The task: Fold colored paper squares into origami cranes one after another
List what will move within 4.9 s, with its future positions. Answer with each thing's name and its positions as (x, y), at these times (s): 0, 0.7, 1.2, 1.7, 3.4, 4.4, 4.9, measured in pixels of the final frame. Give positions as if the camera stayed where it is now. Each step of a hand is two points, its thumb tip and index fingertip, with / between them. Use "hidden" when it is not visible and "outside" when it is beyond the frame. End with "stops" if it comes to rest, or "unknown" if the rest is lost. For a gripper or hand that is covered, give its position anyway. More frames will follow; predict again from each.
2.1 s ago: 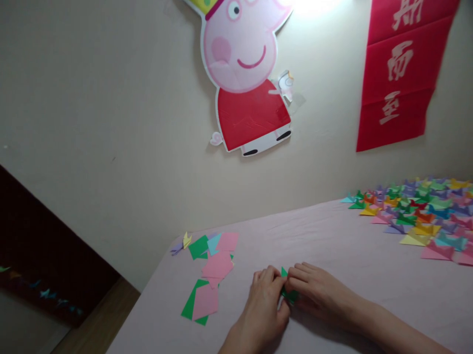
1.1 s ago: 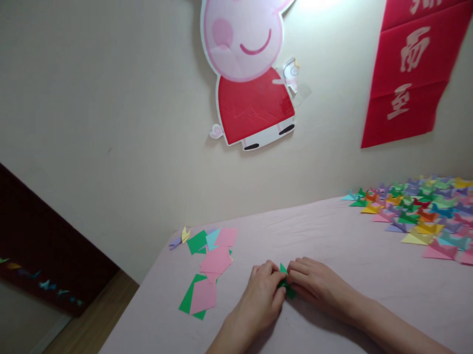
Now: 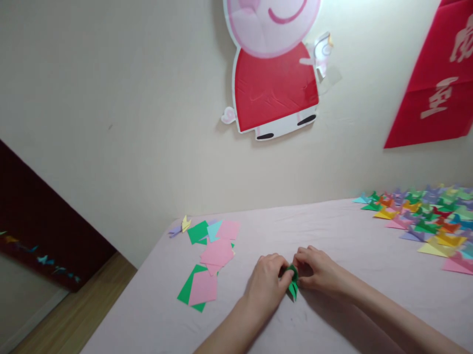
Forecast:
green paper origami crane: (293, 281) (292, 277) (293, 279) (290, 279) (292, 263) (298, 268) (299, 270)
right hand: (299, 277)/(298, 278) (294, 271)/(296, 281) (293, 273)/(296, 279) (294, 273)/(296, 277) (294, 263)/(290, 267) stops

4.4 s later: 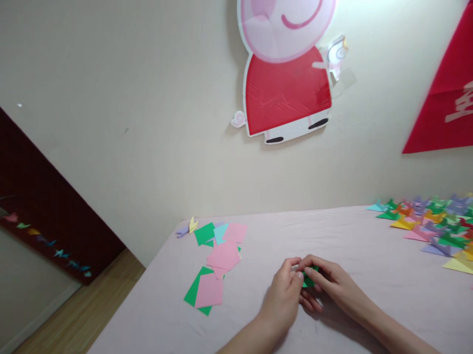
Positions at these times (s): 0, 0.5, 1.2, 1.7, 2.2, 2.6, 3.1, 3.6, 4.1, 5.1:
green paper origami crane: (309, 277) (310, 279) (300, 281) (301, 284) (301, 285) (300, 286) (299, 282) stops
left hand: (306, 269)/(307, 265) (306, 271)/(308, 276) (293, 278)/(297, 275) (293, 278)/(297, 278) (291, 278)/(299, 280) (291, 283)/(295, 276) (322, 321)/(302, 284) (325, 327)/(302, 282) (331, 339)/(306, 286) (333, 342)/(307, 290)
right hand: (302, 268)/(299, 275) (304, 269)/(298, 274) (300, 270)/(298, 274) (297, 270)/(302, 281) (296, 266)/(303, 282) (295, 270)/(300, 280) (299, 267)/(301, 273) (306, 265)/(305, 264) (306, 269)/(306, 264) (303, 273)/(302, 270)

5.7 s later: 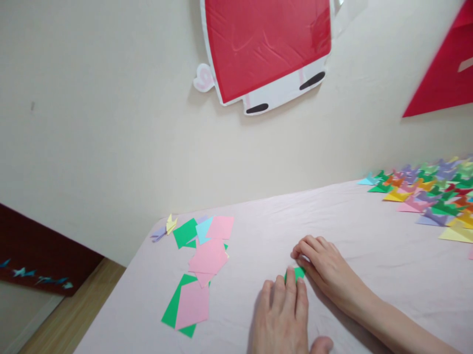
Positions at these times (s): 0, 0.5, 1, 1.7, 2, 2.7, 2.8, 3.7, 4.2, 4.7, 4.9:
left hand: (334, 342)/(300, 280) (335, 344)/(300, 279) (324, 348)/(289, 285) (303, 290)/(293, 269) (298, 285)/(296, 276) (290, 275)/(296, 274) (292, 276)/(296, 276) (283, 269)/(286, 274) (286, 270)/(288, 274) (291, 271)/(294, 277) (291, 271)/(295, 276)
right hand: (301, 257)/(295, 261) (297, 263)/(294, 258) (303, 258)/(294, 255) (311, 263)/(304, 272) (313, 268)/(304, 279) (303, 273)/(305, 280) (302, 272)/(306, 280) (309, 254)/(309, 264) (302, 260)/(309, 270) (298, 266)/(302, 275) (301, 263)/(300, 265)

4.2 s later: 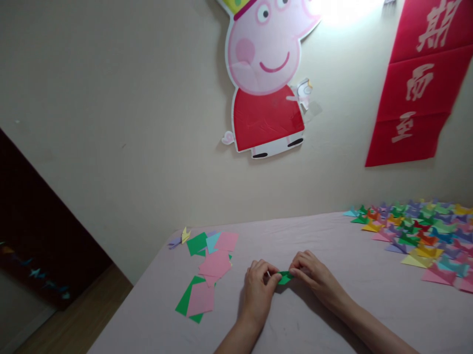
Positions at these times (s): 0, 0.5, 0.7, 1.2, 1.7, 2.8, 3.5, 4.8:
green paper origami crane: (284, 278) (283, 281) (285, 278) (284, 265) (284, 271) (282, 272) (281, 271) (284, 274)
right hand: (289, 267)/(295, 277) (286, 272)/(288, 280) (288, 269)/(287, 271) (285, 267)/(286, 274) (285, 269)/(285, 268) (285, 269)/(288, 274) (283, 271)/(288, 276) (283, 274)/(287, 283)

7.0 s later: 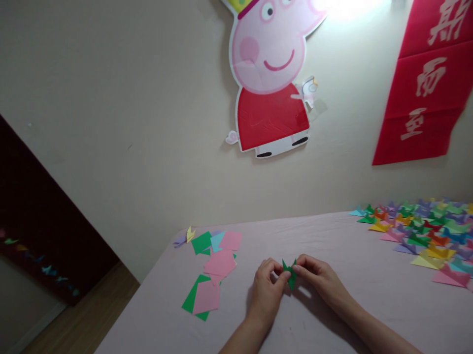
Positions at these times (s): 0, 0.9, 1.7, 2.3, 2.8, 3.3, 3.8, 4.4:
green paper origami crane: (290, 273) (296, 280) (294, 273) (295, 274) (297, 273) (298, 272) (301, 273) (300, 276)
right hand: (292, 265)/(297, 274) (292, 269)/(295, 275) (291, 271)/(293, 277) (290, 273)/(292, 277) (291, 271)/(288, 276) (291, 269)/(287, 271) (293, 270)/(289, 275) (293, 269)/(295, 276)

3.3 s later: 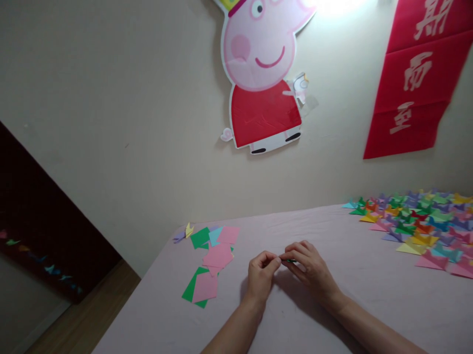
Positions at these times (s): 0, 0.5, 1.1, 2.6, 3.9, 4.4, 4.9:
green paper origami crane: (290, 261) (293, 262) (292, 265) (285, 264) (281, 259) (280, 260) (279, 264)
right hand: (284, 258)/(280, 261) (285, 259)/(282, 264) (285, 258)/(287, 265) (282, 260)/(290, 268) unknown

